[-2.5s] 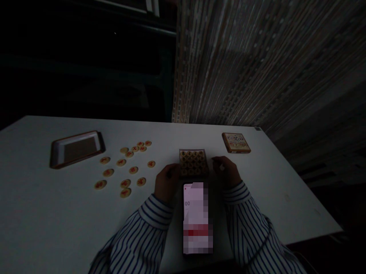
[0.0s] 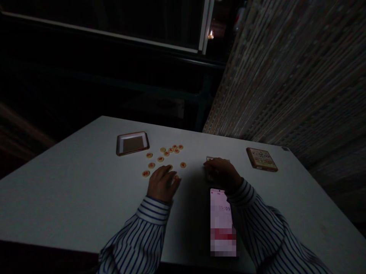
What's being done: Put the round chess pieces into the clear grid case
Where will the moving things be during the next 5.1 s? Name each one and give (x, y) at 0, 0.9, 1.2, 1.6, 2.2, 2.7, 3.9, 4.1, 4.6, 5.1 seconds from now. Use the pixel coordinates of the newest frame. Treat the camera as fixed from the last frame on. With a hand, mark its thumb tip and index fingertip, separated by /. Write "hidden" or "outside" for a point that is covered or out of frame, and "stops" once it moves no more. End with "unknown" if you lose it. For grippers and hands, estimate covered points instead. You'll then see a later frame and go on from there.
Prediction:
round wooden chess piece with red character: hidden (175, 178) (176, 176) (174, 174) (179, 176) (190, 177) (206, 167) (206, 168) (207, 168) (216, 166)
left hand: (178, 179)/(176, 173) (176, 180)/(174, 176) (176, 178)/(175, 171) (176, 175)/(173, 170) (183, 178)/(181, 173) (194, 179)/(192, 173) (210, 168)/(208, 163) (210, 169)/(208, 164) (212, 169)/(209, 165) (218, 165)/(217, 162)
right hand: (207, 167)/(204, 169) (195, 179)/(196, 181) (196, 180)/(194, 179) (200, 182)/(197, 180) (219, 179)/(214, 176) (224, 178)/(220, 175) (232, 174)/(228, 171) (235, 174)/(232, 170) (237, 173)/(233, 170) (229, 171)/(224, 170)

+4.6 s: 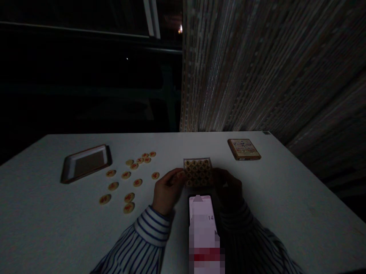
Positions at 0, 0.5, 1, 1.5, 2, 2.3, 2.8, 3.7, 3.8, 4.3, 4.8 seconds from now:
round wooden chess piece with red character: (181, 176) (190, 172) hidden hidden hidden hidden hidden hidden hidden hidden hidden
left hand: (185, 176)/(183, 171) (190, 171)/(191, 167) (194, 175)/(196, 173) (194, 177)/(194, 175) (196, 179)/(197, 174) (197, 179)/(197, 175) (188, 174)/(189, 172) (185, 174)/(186, 173) stops
right hand: (214, 176)/(210, 171) (206, 174)/(201, 174) (201, 183)/(198, 176) (202, 182)/(199, 177) (201, 184)/(199, 178) (201, 185)/(200, 175) (203, 182)/(202, 175) (206, 182)/(205, 174) stops

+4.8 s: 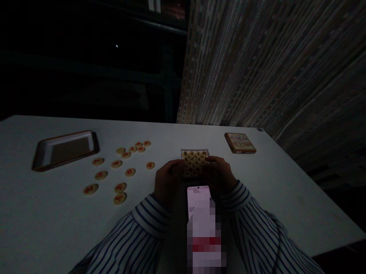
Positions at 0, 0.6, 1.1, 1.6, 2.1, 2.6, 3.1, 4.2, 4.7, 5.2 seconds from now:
round wooden chess piece with red character: (150, 165) (150, 165) (150, 165) (150, 165) (149, 166) (149, 166) (151, 167) (167, 165) (171, 168) (176, 170)
left hand: (185, 164)/(184, 163) (184, 164)/(185, 163) (185, 164)/(185, 163) (185, 165)/(184, 164) (149, 163)/(148, 161) (149, 169)/(148, 169) (151, 169)/(149, 168) (171, 168)/(166, 161) (176, 171)/(173, 163) (181, 174)/(177, 166)
right hand: (203, 174)/(204, 168) (204, 174)/(203, 168) (207, 170)/(205, 163) (216, 161)/(214, 161) (204, 157)/(201, 157) (172, 159)/(169, 155) (175, 160)/(173, 156) (193, 156)/(190, 152) (203, 162)/(201, 160) (203, 165)/(199, 162)

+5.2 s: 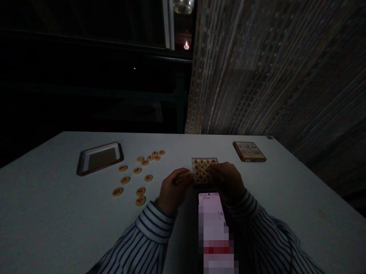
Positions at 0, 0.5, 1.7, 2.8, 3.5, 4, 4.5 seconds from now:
round wooden chess piece with red character: (188, 176) (190, 177) (200, 178) (205, 180) (205, 180) hidden hidden
left hand: (193, 179)/(189, 172) (195, 178)/(191, 174) (196, 176)/(195, 172) (198, 177)/(197, 173) (198, 179)/(197, 175) (193, 177)/(192, 174) (192, 176)/(191, 174)
right hand: (212, 171)/(209, 169) (211, 174)/(208, 170) (205, 181)/(201, 175) (201, 184)/(198, 176) (200, 184)/(199, 177) (202, 181)/(203, 180) (206, 178)/(205, 173)

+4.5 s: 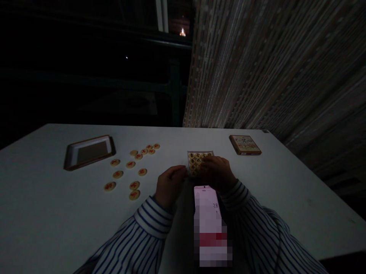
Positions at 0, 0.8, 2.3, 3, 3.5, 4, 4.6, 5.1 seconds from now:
left hand: (187, 169)/(186, 168) (187, 169)/(186, 169) (187, 169)/(187, 169) (187, 169)/(187, 170) (189, 175)/(189, 175) (184, 176)/(184, 176) (116, 184)/(120, 177) (123, 196)/(132, 187)
right hand: (201, 171)/(201, 166) (201, 175)/(201, 170) (201, 174)/(201, 169) (203, 171)/(203, 166) (207, 164)/(205, 164) (210, 161)/(207, 161) (186, 165)/(183, 161) (153, 186)/(150, 181)

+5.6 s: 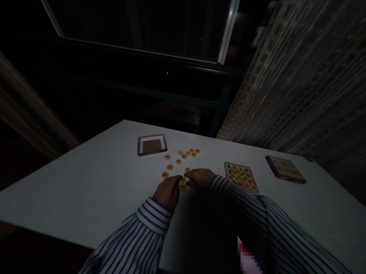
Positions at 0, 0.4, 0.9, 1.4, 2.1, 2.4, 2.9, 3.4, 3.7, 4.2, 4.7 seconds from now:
round wooden chess piece with red character: (182, 180) (183, 180) (183, 178) (188, 176) (208, 171) (216, 168) (226, 165) (228, 165) stops
left hand: (178, 184)/(182, 177) (179, 186)/(183, 178) (178, 182)/(181, 175) (187, 179)/(186, 174) (211, 172)/(206, 167) (219, 169)/(215, 164) (232, 165)/(227, 160) (234, 163)/(229, 161) (230, 163)/(227, 161) (231, 165)/(228, 161) (232, 166)/(232, 163)
right hand: (187, 184)/(184, 178) (185, 183)/(183, 179) (183, 179)/(185, 178) (190, 181)/(190, 174) (213, 176)/(210, 170) (220, 173)/(217, 168) (232, 169)/(228, 164) (239, 168)/(232, 165) (238, 167)/(231, 163) (238, 167)/(232, 164) (236, 168)/(231, 166)

